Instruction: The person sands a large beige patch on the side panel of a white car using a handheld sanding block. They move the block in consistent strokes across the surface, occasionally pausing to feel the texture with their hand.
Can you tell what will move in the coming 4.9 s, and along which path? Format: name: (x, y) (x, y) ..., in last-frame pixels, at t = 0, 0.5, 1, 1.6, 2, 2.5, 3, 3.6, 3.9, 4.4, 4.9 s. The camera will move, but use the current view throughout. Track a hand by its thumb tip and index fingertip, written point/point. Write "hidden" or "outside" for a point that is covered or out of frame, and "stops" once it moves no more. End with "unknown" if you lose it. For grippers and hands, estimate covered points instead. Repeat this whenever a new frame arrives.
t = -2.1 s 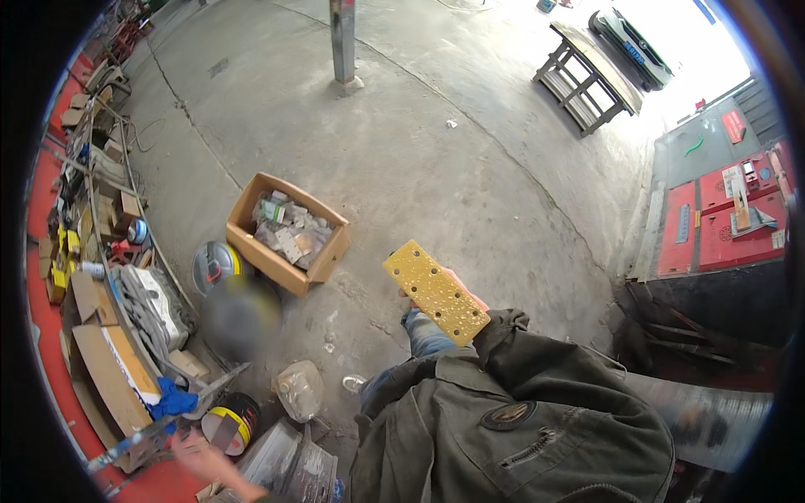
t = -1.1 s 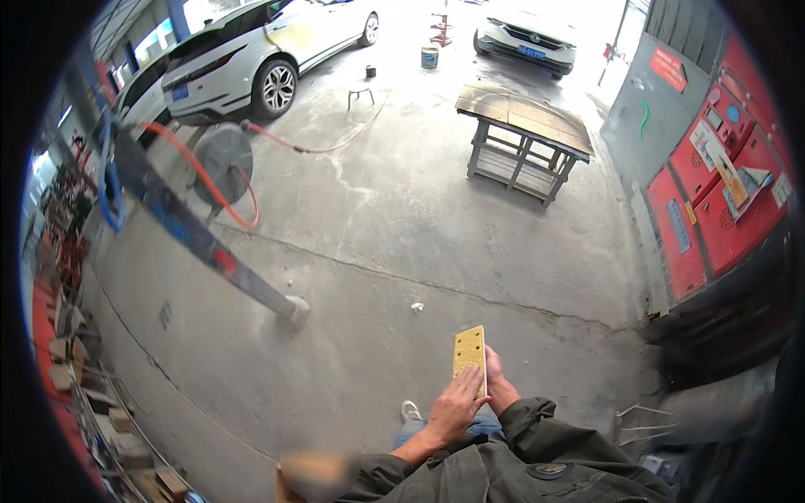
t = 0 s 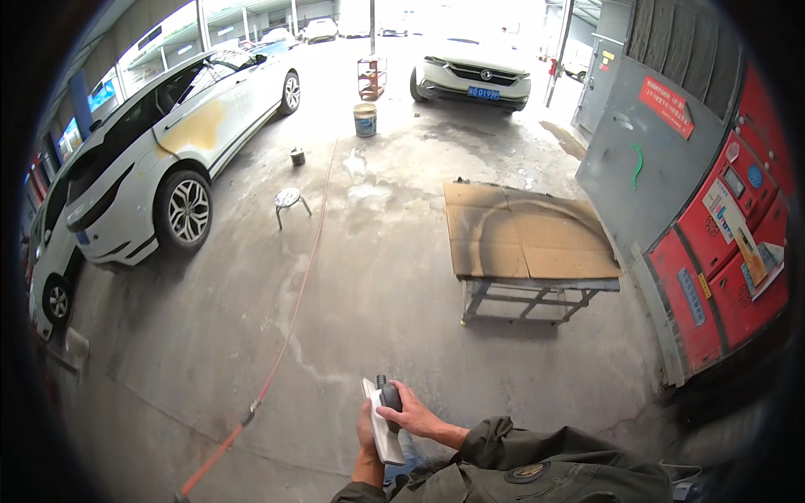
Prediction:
sanding block with black handle: (382, 419) (330, 291) (302, 192) (253, 165) (216, 197) (195, 162) (202, 151) (188, 131) (197, 122) (200, 118) (191, 124)
left hand: (362, 399)/(385, 390) (326, 270)/(347, 271) (313, 179)/(300, 183) (259, 166)/(251, 160) (207, 198)/(209, 202) (183, 164)/(188, 169) (170, 127)/(171, 128) (179, 118)/(182, 112) (177, 116)/(181, 110) stops
right hand: (378, 408)/(389, 381) (343, 294)/(333, 264) (311, 197)/(303, 209) (259, 167)/(252, 178) (218, 190)/(225, 199) (193, 158)/(192, 157) (206, 144)/(208, 149) (188, 129)/(194, 129) (198, 121)/(203, 118) (200, 117)/(205, 116) (190, 124)/(197, 123)

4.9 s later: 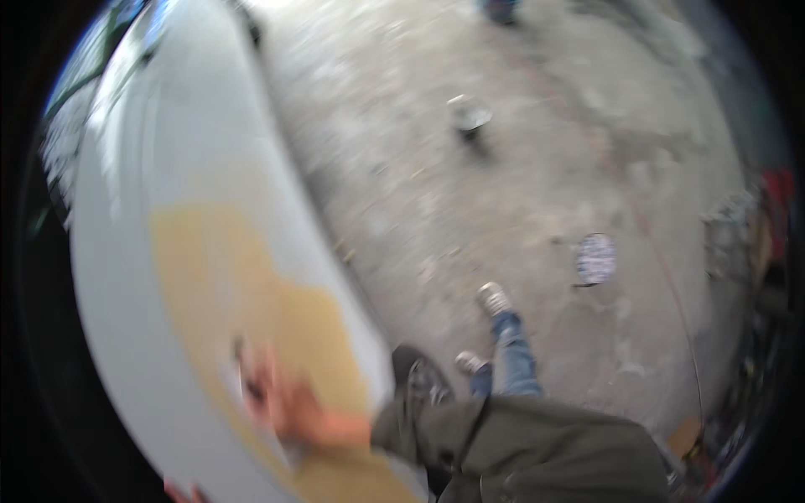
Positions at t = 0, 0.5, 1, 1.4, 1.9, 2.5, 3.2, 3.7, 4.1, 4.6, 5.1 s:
sanding block with black handle: (258, 400) (267, 428) (285, 461) (280, 443) (265, 457) (178, 306) (201, 372) (176, 285) (170, 271) (166, 272) (172, 302)
left hand: outside/(186, 488) outside/(193, 502) outside/(170, 497) outside/(167, 502) outside/(170, 502) outside/(170, 499) outside/(175, 501) outside/(174, 502) outside stops
right hand: (254, 398)/(248, 358) (278, 441)/(267, 411) (284, 466)/(270, 441) (280, 448)/(266, 416) (258, 458)/(244, 421) (163, 272)/(169, 242) (193, 362)/(186, 323) (160, 251)/(168, 218) (155, 236)/(161, 207) (155, 239)/(162, 213) (155, 272)/(162, 241)

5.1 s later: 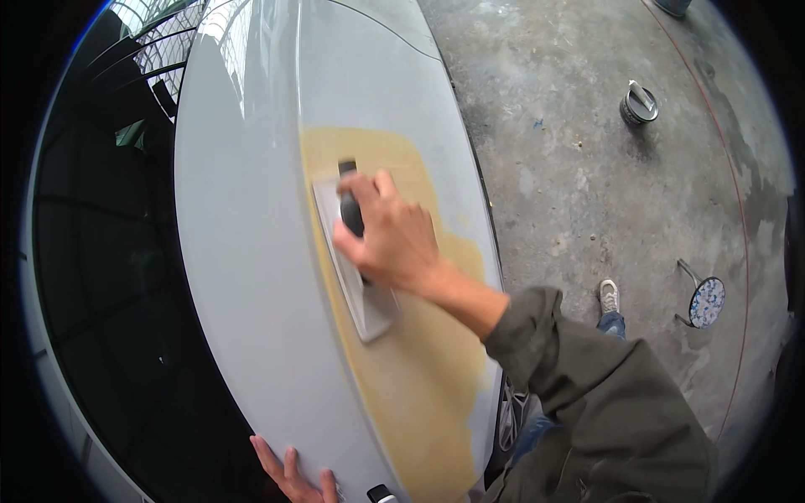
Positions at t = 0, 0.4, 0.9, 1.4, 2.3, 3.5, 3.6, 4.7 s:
sanding block with black handle: (356, 254) (394, 329) (404, 271) (427, 225) (408, 214) (358, 233) (362, 232) (454, 265)
left hand: (322, 469)/(287, 447) (322, 472)/(287, 451) (322, 474)/(284, 454) (320, 472)/(279, 450) (324, 471)/(285, 449) (327, 476)/(290, 454) (327, 476)/(290, 454) (316, 464)/(269, 436)
right hand: (339, 219)/(349, 185) (385, 315)/(385, 276) (400, 256)/(405, 224) (422, 211)/(430, 187) (408, 183)/(418, 162) (371, 179)/(383, 150) (363, 185)/(374, 155) (450, 261)/(457, 240)

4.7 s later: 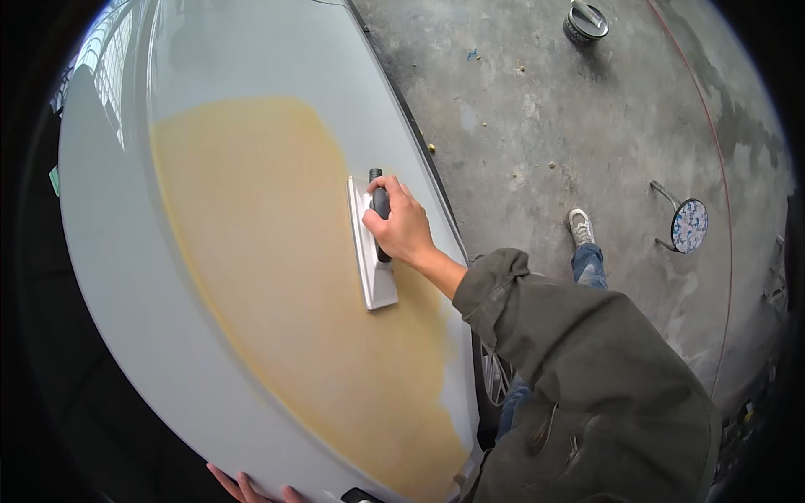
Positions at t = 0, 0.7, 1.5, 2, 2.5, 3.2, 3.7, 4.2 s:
sanding block with black handle: (374, 240) (382, 395) (332, 312) (313, 335) (299, 295) (268, 266) (235, 216) (242, 288)
left hand: (294, 490)/(239, 477) (286, 496)/(235, 479) (291, 492)/(241, 475) (293, 489)/(244, 473) (298, 486)/(247, 473) (309, 495)/(261, 485) (314, 494)/(268, 486) (307, 496)/(262, 480)
right hand: (367, 237)/(371, 210) (372, 380)/(367, 347) (329, 311)/(331, 275) (308, 331)/(302, 290) (295, 287)/(290, 249) (255, 235)/(245, 198) (220, 200)/(216, 163) (232, 275)/(218, 225)

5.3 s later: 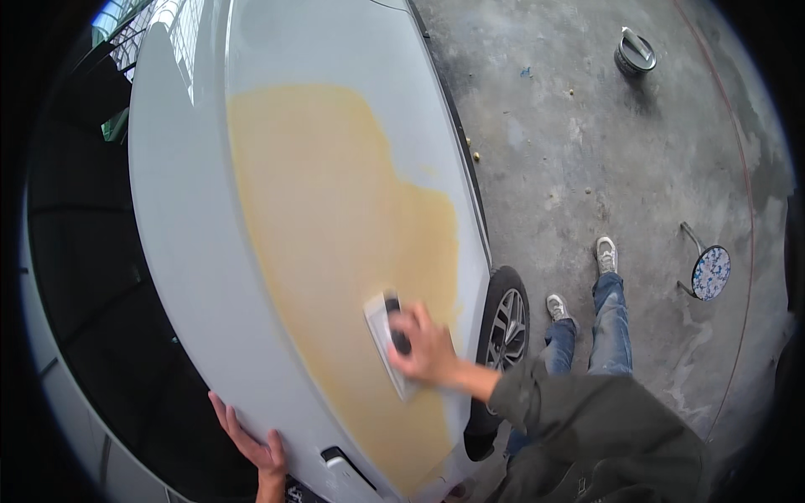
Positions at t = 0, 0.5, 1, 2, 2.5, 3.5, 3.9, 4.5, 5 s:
sanding block with black handle: (394, 345) (552, 342) (589, 342) (616, 448) (615, 456) (492, 441) (392, 425) (388, 426) (382, 409)
left hand: (270, 430)/(227, 401) (316, 176)/(289, 129) (392, 277)/(365, 232) (509, 459)/(496, 446) (612, 485)/(582, 467) outside/(432, 502) (339, 481)/(312, 469) (351, 485)/(325, 480) (364, 492)/(344, 472)
right hand: (390, 340)/(389, 311) (556, 329)/(563, 305) (600, 328)/(607, 308) (614, 440)/(595, 443) (626, 446)/(600, 438) (495, 448)/(486, 420) (394, 433)/(397, 408) (390, 435)/(388, 408) (386, 419)/(377, 396)

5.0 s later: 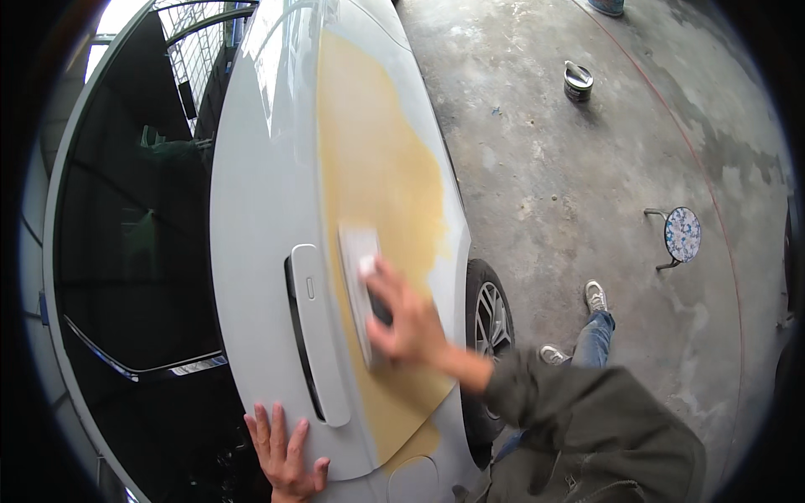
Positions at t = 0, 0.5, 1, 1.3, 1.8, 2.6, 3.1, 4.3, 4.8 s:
sanding block with black handle: (369, 296) (358, 262) (354, 241) (341, 164) (338, 154) (384, 313) (390, 285) (385, 237) (373, 219)
left hand: (325, 458)/(298, 428) (325, 455)/(304, 424) (326, 461)/(305, 431) (328, 463)/(304, 433) (330, 465)/(306, 433) (319, 473)/(292, 442) (321, 473)/(293, 440) (327, 476)/(298, 447) (329, 477)/(303, 448)
right hand: (372, 315)/(366, 271) (364, 281)/(359, 235) (356, 258)/(354, 212) (341, 170)/(344, 135) (342, 153)/(346, 125) (389, 330)/(380, 280) (395, 306)/(392, 256) (391, 244)/(389, 203) (374, 222)/(376, 179)

